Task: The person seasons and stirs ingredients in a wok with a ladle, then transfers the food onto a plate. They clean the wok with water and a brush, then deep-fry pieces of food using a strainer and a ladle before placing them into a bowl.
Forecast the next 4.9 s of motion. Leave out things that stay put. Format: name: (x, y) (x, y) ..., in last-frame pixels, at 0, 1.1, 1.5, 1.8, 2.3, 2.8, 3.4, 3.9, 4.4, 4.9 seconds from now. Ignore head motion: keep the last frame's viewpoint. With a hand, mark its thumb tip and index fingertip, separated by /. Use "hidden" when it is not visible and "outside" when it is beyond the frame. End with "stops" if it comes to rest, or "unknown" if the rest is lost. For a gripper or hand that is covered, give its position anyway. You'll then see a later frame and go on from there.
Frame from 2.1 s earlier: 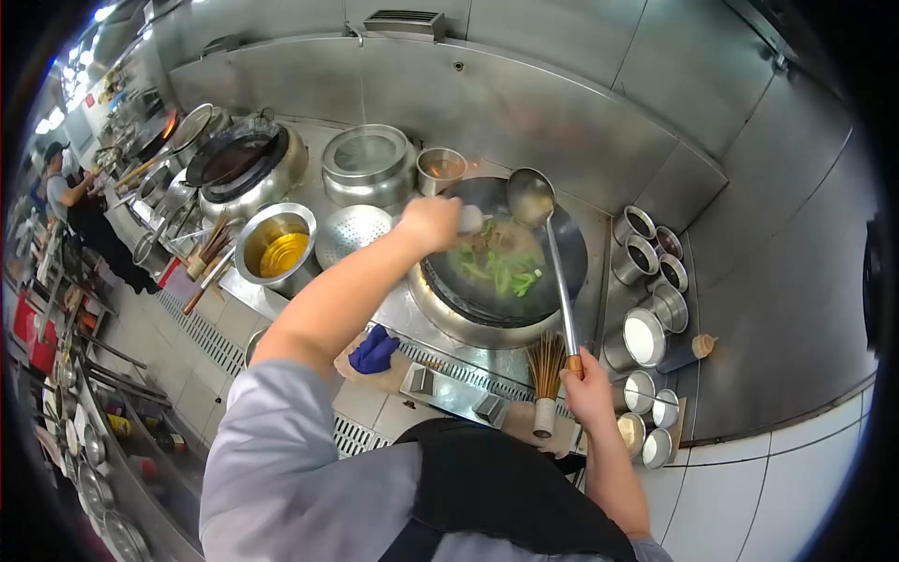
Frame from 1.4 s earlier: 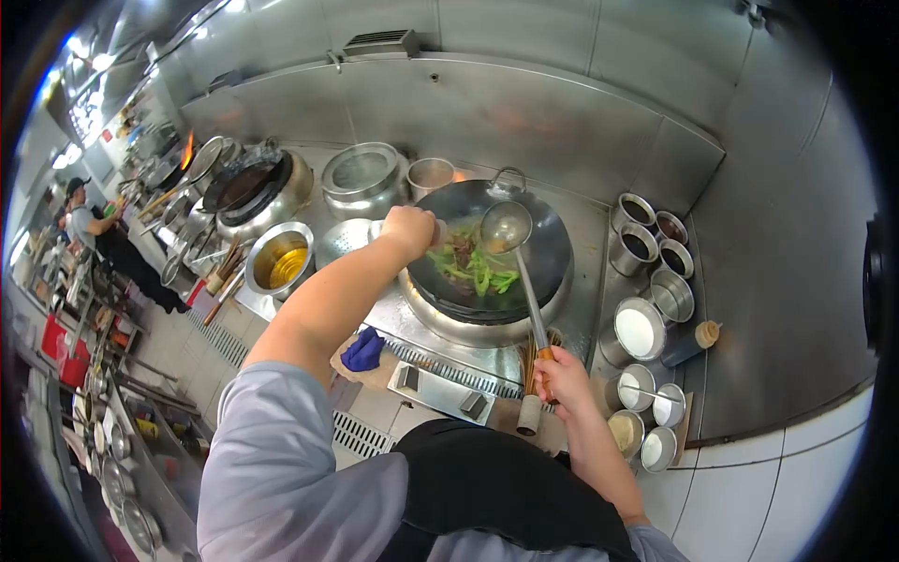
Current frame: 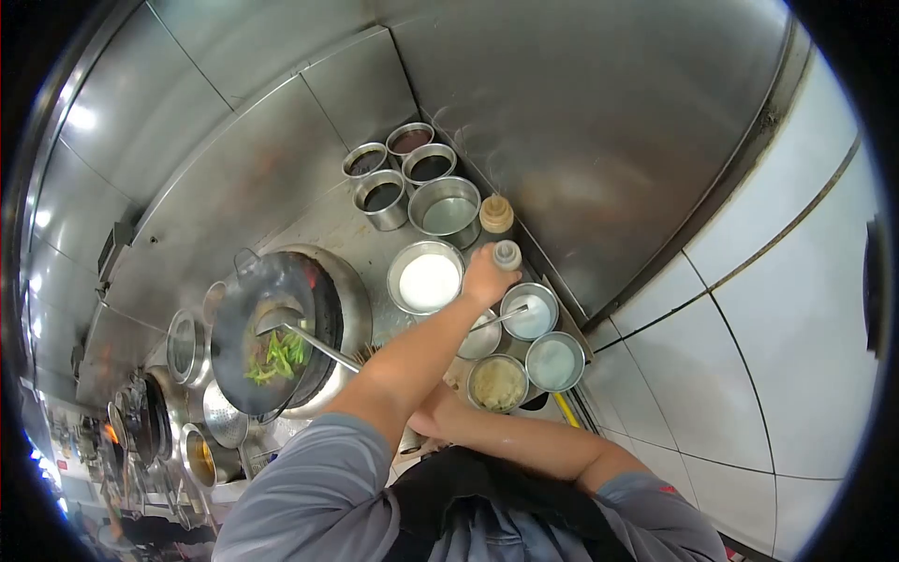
long steel ladle with wooden grip: (326, 350) (290, 359) (251, 408) (249, 415) (244, 418) (278, 355) (279, 349) (314, 364) (286, 310) (262, 395)
dark squeeze bottle with orange cap: (494, 225) (154, 354) (216, 393) (217, 399) (211, 400) (208, 411) (451, 218) (487, 229) (481, 246) (481, 246)
left hand: (515, 274)/(497, 246) (151, 344)/(146, 319) (223, 414)/(207, 396) (222, 419)/(209, 400) (215, 421)/(202, 403) (215, 411)/(198, 396) (471, 220)/(442, 183) (498, 237)/(483, 235) (296, 467)/(299, 457) (270, 502)/(275, 498)
right hand: (389, 394)/(380, 380) (360, 421)/(352, 401) (307, 457)/(303, 447) (298, 464)/(297, 456) (284, 458)/(286, 452) (331, 406)/(331, 391) (390, 406)/(382, 384) (425, 399)/(424, 387) (321, 333)/(327, 324) (315, 431)/(308, 406)

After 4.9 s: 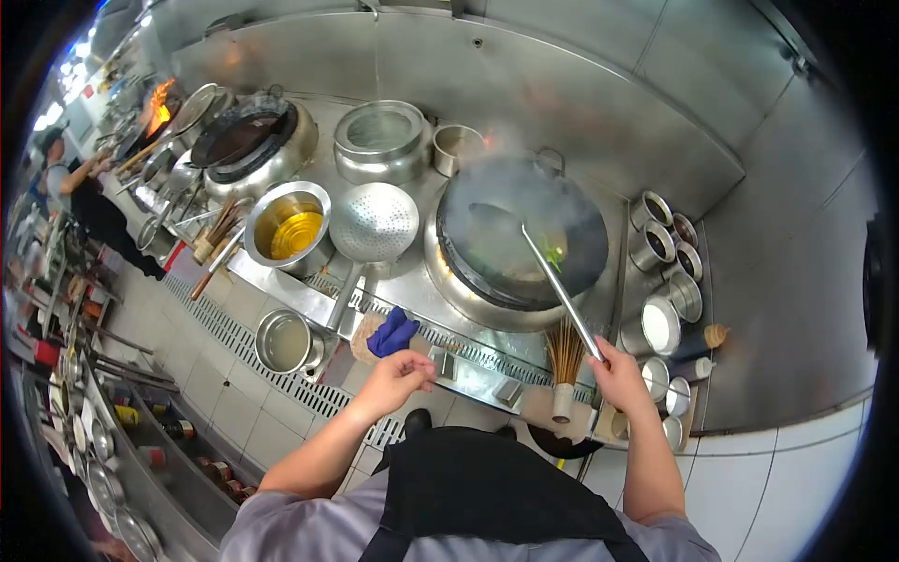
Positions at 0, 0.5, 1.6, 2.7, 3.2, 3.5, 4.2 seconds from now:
long steel ladle with wooden grip: (553, 281) (542, 294) (575, 275) (578, 294) (569, 275) (584, 241) (582, 302)
left hand: (429, 368)/(432, 367) (450, 345)/(454, 343) (541, 307)/(520, 304) (467, 347)/(467, 334) (480, 344)/(480, 335) (466, 350)/(464, 343) (454, 335)/(452, 329)
right hand: (595, 357)/(597, 333) (575, 387)/(582, 365) (592, 346)/(597, 326) (629, 373)/(630, 342) (574, 342)/(573, 328) (583, 292)/(584, 288) (626, 398)/(631, 367)

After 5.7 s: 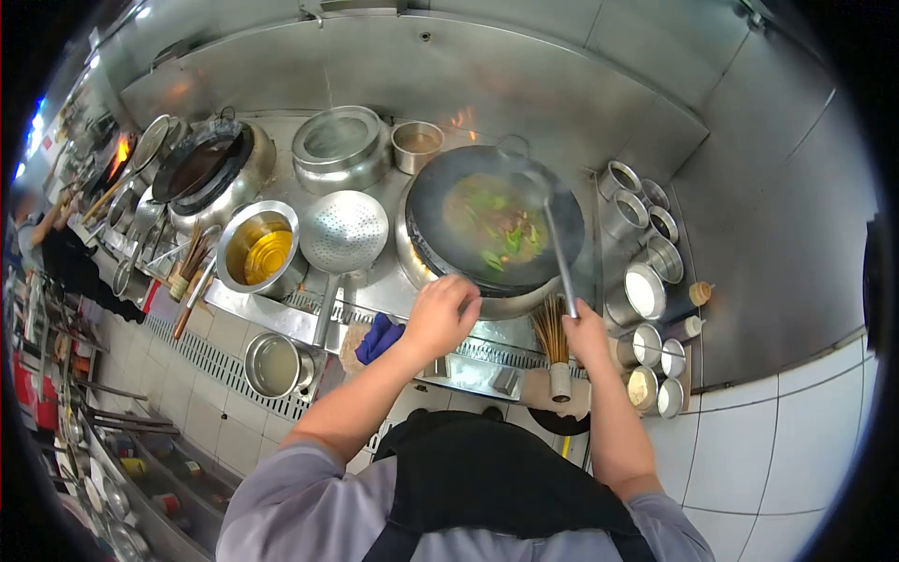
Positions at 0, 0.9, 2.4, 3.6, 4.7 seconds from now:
long steel ladle with wooden grip: (558, 253) (573, 293) (340, 152) (638, 213) (668, 343)
left hand: (475, 303)/(472, 298) (480, 311)/(476, 308) (305, 350)/(295, 336) (326, 348)/(304, 331) (628, 302)/(619, 306)
right hand: (569, 316)/(575, 300) (618, 365)/(617, 338) (347, 174)/(351, 175) (641, 233)/(643, 238) (662, 403)/(670, 389)

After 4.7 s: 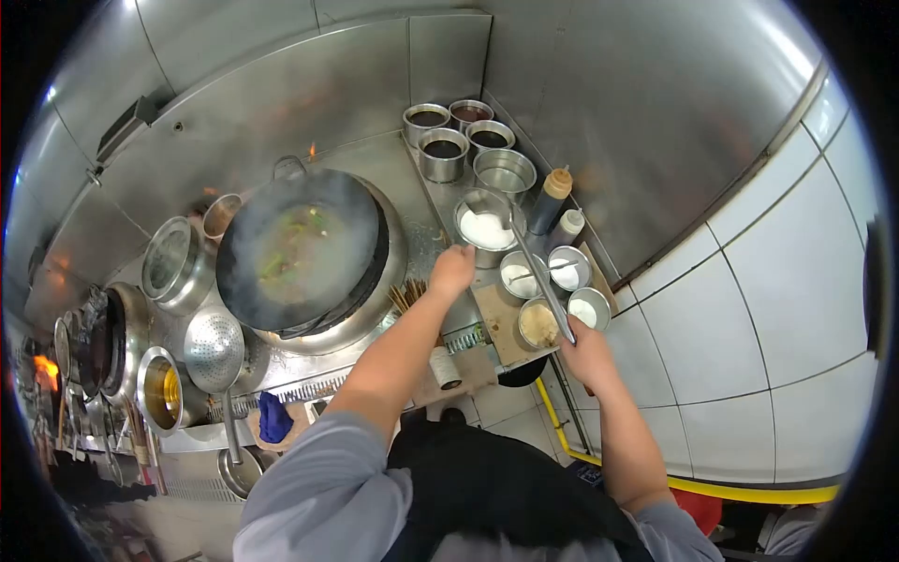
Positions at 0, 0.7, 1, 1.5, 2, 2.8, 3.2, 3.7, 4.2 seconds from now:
long steel ladle with wooden grip: (534, 267) (526, 265) (533, 267) (545, 258) (541, 265) (548, 264) (429, 251) (318, 276) (291, 290)
blue cloth: (274, 417) (274, 417) (274, 417) (274, 417) (274, 417) (274, 417) (274, 417) (273, 408) (245, 424)
left hand: (469, 247)/(466, 256) (470, 229)/(466, 243) (469, 238)/(467, 245) (467, 233)/(466, 238) (465, 229)/(463, 235) (466, 362)/(464, 363) (302, 412)/(294, 408) (287, 423)/(266, 415) (216, 423)/(235, 403)
right hand: (563, 338)/(568, 314) (565, 343)/(571, 319) (563, 344)/(569, 321) (564, 327)/(568, 311) (555, 333)/(551, 331) (580, 322)/(570, 315) (494, 295)/(472, 293) (350, 312)/(351, 313) (322, 320)/(323, 319)

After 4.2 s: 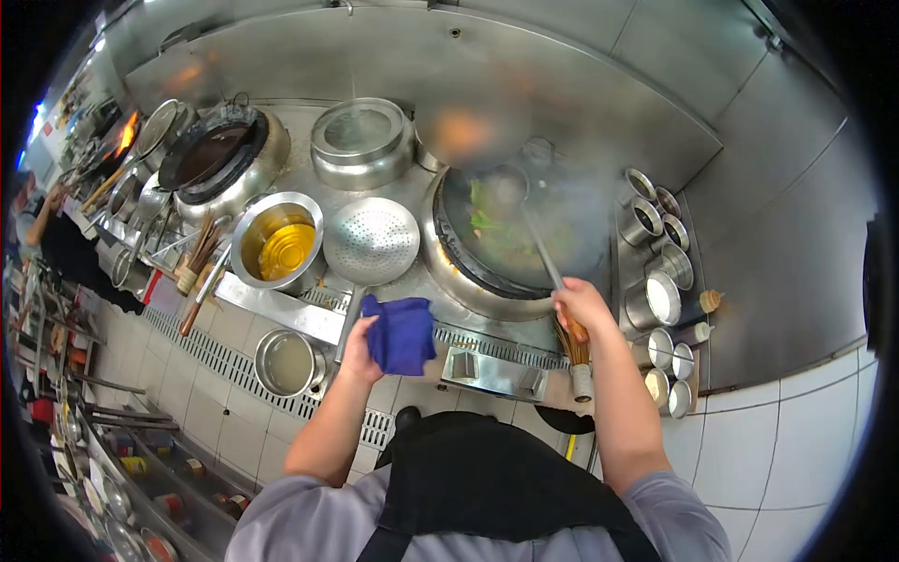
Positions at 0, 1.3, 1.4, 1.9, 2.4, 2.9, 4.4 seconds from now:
long steel ladle with wooden grip: (544, 253) (569, 268) (567, 281) (560, 271) (605, 316) (609, 293) (597, 310)
black wok with loop handles: (527, 225) (530, 226) (523, 226) (528, 220) (530, 241) (527, 254) (537, 239)
blue cloth: (399, 334) (523, 304) (513, 292) (515, 296) (523, 323) (510, 360) (517, 317)
left hand: (374, 315)/(404, 308) (532, 283)/(531, 282) (521, 278)/(521, 279) (525, 277)/(524, 280) (534, 296)/(533, 291) (523, 337)/(526, 331) (530, 297)/(531, 303)
right hand: (558, 294)/(554, 293) (575, 314)/(570, 309) (573, 323)/(574, 326) (575, 329)/(567, 319) (656, 388)/(653, 352) (649, 370)/(646, 332) (645, 381)/(640, 342)

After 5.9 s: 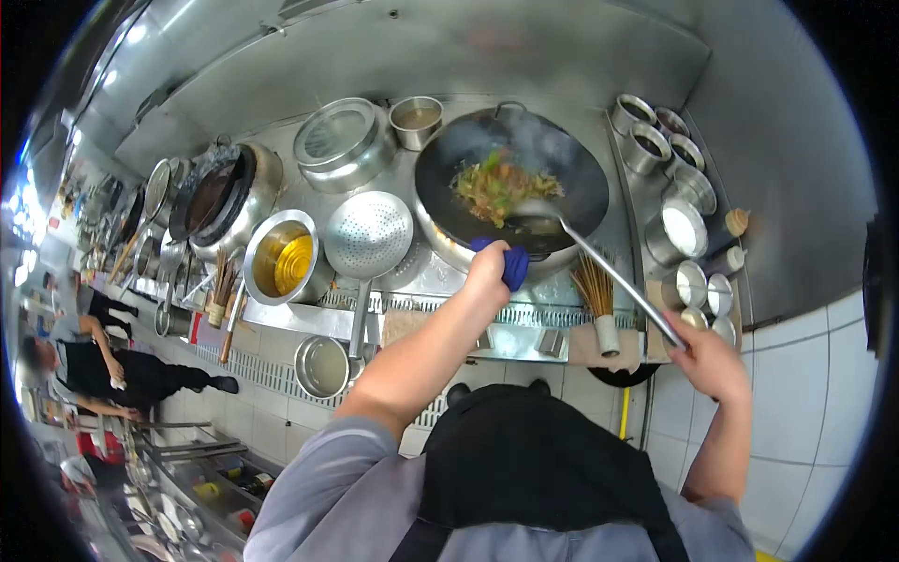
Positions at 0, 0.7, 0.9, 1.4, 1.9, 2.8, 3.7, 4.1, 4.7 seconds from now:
long steel ladle with wooden grip: (604, 267) (332, 251) (301, 284) (335, 234) (563, 187) (580, 229) (571, 242) (612, 267) (566, 290)
black wok with loop handles: (511, 180) (506, 173) (506, 173) (506, 173) (506, 173) (507, 216) (510, 188) (507, 191) (527, 204)
blue cloth: (511, 264) (403, 380) (376, 391) (376, 380) (493, 279) (501, 325) (509, 277) (496, 279) (497, 317)
left hand: (508, 243)/(509, 246) (401, 362)/(415, 361) (366, 374)/(383, 369) (360, 357)/(386, 356) (478, 246)/(508, 269) (508, 306)/(506, 304) (506, 256)/(506, 257) (494, 257)/(495, 263) (500, 294)/(500, 299)
right hand: (675, 356)/(669, 315) (396, 295)/(389, 291) (337, 310)/(342, 309) (392, 249)/(372, 262) (562, 231)/(564, 234) (630, 310)/(631, 287) (625, 317)/(623, 299) (643, 331)/(631, 327) (602, 330)/(577, 322)

